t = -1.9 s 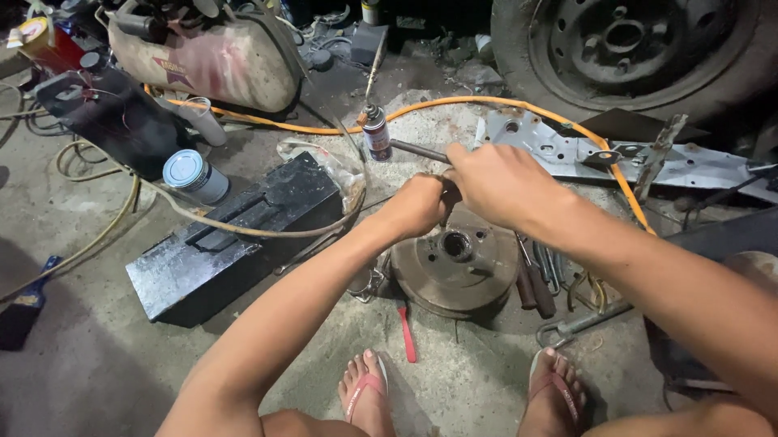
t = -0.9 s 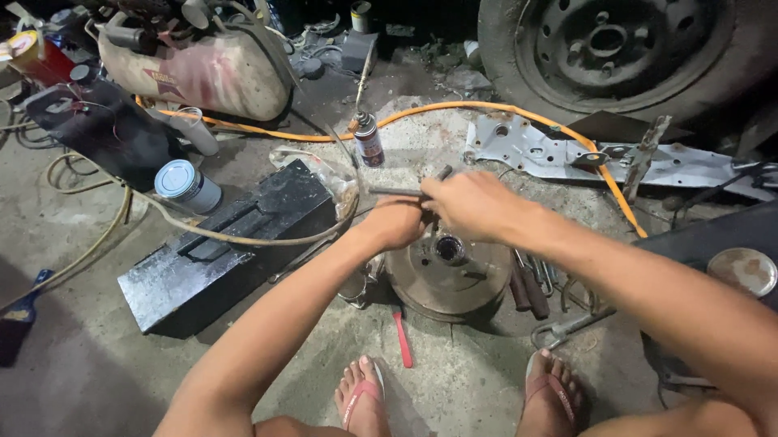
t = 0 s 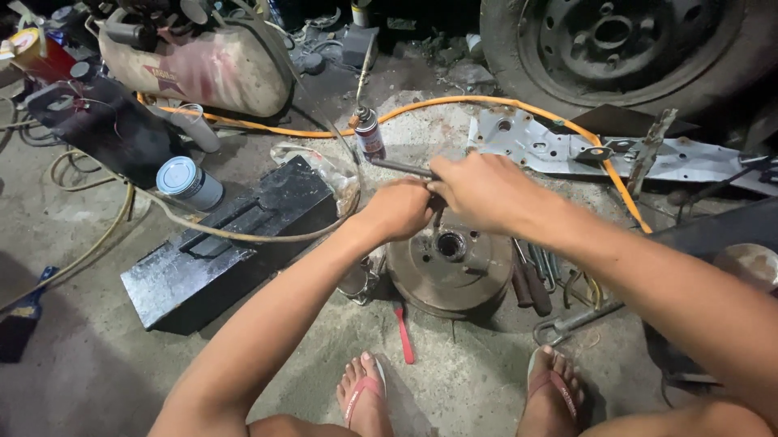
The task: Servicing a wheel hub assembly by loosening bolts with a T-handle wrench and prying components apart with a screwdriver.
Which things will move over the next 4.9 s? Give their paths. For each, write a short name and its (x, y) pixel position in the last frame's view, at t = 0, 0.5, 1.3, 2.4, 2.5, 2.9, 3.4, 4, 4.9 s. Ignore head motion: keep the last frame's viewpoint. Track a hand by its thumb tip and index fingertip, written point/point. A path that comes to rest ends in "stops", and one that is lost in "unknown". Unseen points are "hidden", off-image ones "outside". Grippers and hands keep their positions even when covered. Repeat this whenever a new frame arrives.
dark steel T-handle wrench: (438, 185) (436, 198) (410, 235) (449, 165) (450, 161) (449, 158) (437, 185) (436, 193) (418, 223)
left hand: (429, 210)/(422, 209) (430, 219)/(421, 227) (425, 241)/(419, 246) (447, 198)/(444, 190) (450, 195)/(443, 184) (438, 187)/(437, 194) (433, 213)/(433, 221) (432, 217)/(437, 223) (413, 253)/(409, 265)
right hand: (438, 187)/(438, 179) (440, 204)/(441, 196) (422, 238)/(417, 229) (447, 161)/(460, 155) (453, 158)/(465, 155) (445, 152)/(457, 148) (439, 183)/(446, 189) (439, 194)/(438, 185) (423, 231)/(423, 225)

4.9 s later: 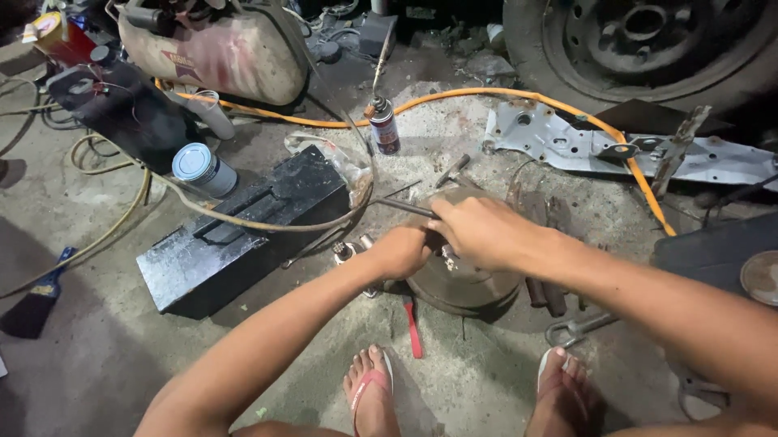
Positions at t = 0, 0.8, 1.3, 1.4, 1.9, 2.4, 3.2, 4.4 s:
dark steel T-handle wrench: (430, 218) (424, 209) (435, 217) (425, 196) (441, 209) (426, 210) (405, 218) (437, 200)
left hand: (424, 249)/(420, 260) (424, 243)/(418, 252) (428, 224)/(420, 230) (438, 221)/(421, 237) (435, 232)/(434, 240) (442, 237)/(446, 230) (431, 240)/(435, 229) (443, 227)/(442, 220)
right hand: (436, 226)/(436, 221) (435, 219)/(437, 207) (451, 221)/(435, 226) (481, 200)/(460, 210) (437, 184)/(434, 172) (400, 190)/(405, 169) (407, 205)/(406, 196) (428, 210)/(471, 212)

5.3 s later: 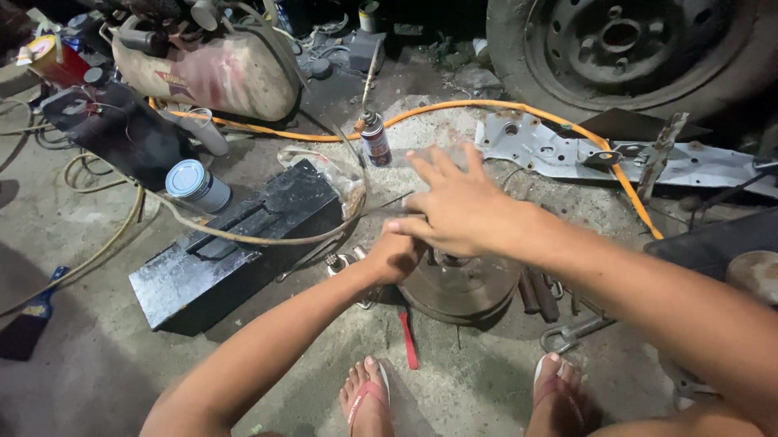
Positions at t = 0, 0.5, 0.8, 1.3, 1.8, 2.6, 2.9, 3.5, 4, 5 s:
dark steel T-handle wrench: (430, 249) (430, 228) (426, 211) (431, 233) (426, 205) (419, 212) (423, 206) (419, 197) (414, 222) (413, 214)
left hand: (432, 237)/(431, 246) (425, 236)/(425, 247) (432, 242)/(434, 240) (427, 248)/(432, 246) (435, 240)/(435, 236) (420, 242)/(427, 236) (444, 239)/(437, 254) (427, 244)/(433, 239) (446, 226)/(439, 221) (449, 220)/(438, 208)
right hand: (386, 227)/(416, 216) (404, 217)/(442, 212) (400, 231)/(441, 235) (398, 248)/(439, 249) (409, 232)/(424, 232) (405, 224)/(428, 215) (412, 220)/(447, 224) (417, 212)/(406, 181) (403, 154)/(403, 111) (528, 172)/(550, 175)

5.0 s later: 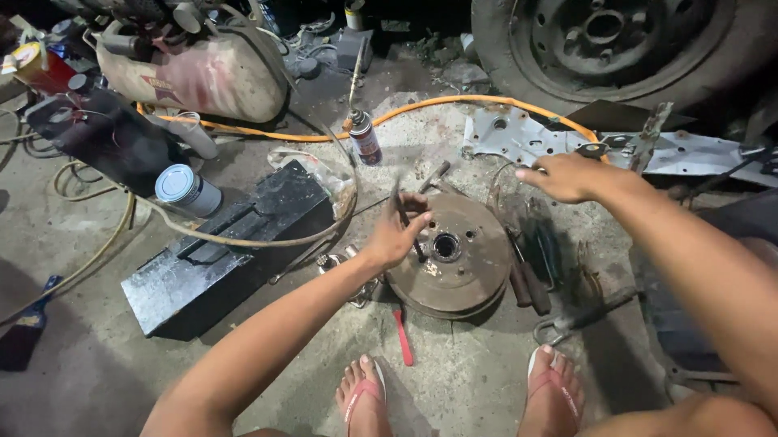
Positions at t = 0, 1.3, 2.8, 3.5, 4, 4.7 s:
dark steel T-handle wrench: (402, 215) (410, 209) (435, 242) (609, 205) (576, 223) (617, 225)
left hand: (438, 219)/(427, 208) (435, 236)/(433, 226) (426, 247)/(432, 242) (420, 237)/(419, 219) (425, 238)/(430, 229) (425, 239)/(432, 235)
right hand: (515, 169)/(537, 171) (511, 204)/(531, 198) (419, 267)/(418, 240) (575, 200)/(551, 215) (542, 215)/(529, 230) (588, 216)/(568, 232)

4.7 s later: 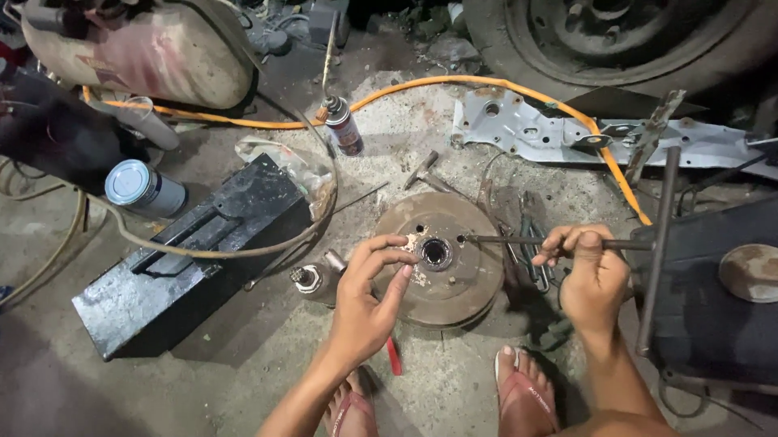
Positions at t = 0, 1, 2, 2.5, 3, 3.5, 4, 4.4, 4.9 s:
dark steel T-handle wrench: (626, 245) (464, 216) (487, 209) (470, 208) (465, 209) (472, 196) (488, 211) (468, 193) (461, 218)
left hand: (407, 267)/(416, 261) (404, 271)/(413, 263) (501, 376)/(516, 370) (460, 248)/(449, 218) (460, 246)/(471, 231) (484, 219)/(473, 208) (470, 220)/(472, 221) (471, 214)/(466, 217) (468, 229)/(465, 224)
right hand: (594, 234)/(568, 248) (446, 226)/(444, 229) (467, 214)/(479, 212) (470, 220)/(468, 215) (460, 227)/(472, 210) (468, 219)/(489, 196) (453, 149)/(474, 159) (463, 219)/(499, 220) (423, 247)/(462, 241)

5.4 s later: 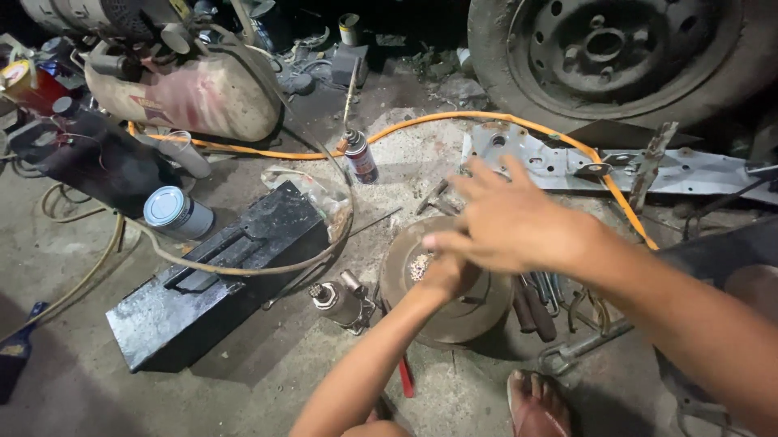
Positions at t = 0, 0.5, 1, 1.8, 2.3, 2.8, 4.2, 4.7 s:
dark steel T-handle wrench: (466, 225) (467, 223) (461, 218) (476, 213) (474, 215) (486, 214) (469, 218) (479, 250)
aerosol can with nozzle: (359, 158) (359, 158) (359, 158) (359, 158) (359, 158) (359, 158) (301, 347) (319, 378)
left hand: (485, 257)/(490, 244) (481, 257)/(491, 237) (483, 245)/(490, 235) (468, 247)/(476, 241) (471, 256)/(476, 257) (391, 209)/(380, 198) (342, 332)/(325, 306) (366, 362)/(343, 324)
right hand: (422, 249)/(470, 253) (425, 243)/(478, 242) (426, 227)/(467, 222) (450, 219)/(503, 205) (443, 227)/(489, 207) (496, 216)/(494, 210) (473, 223)/(479, 217) (487, 264)/(498, 263)

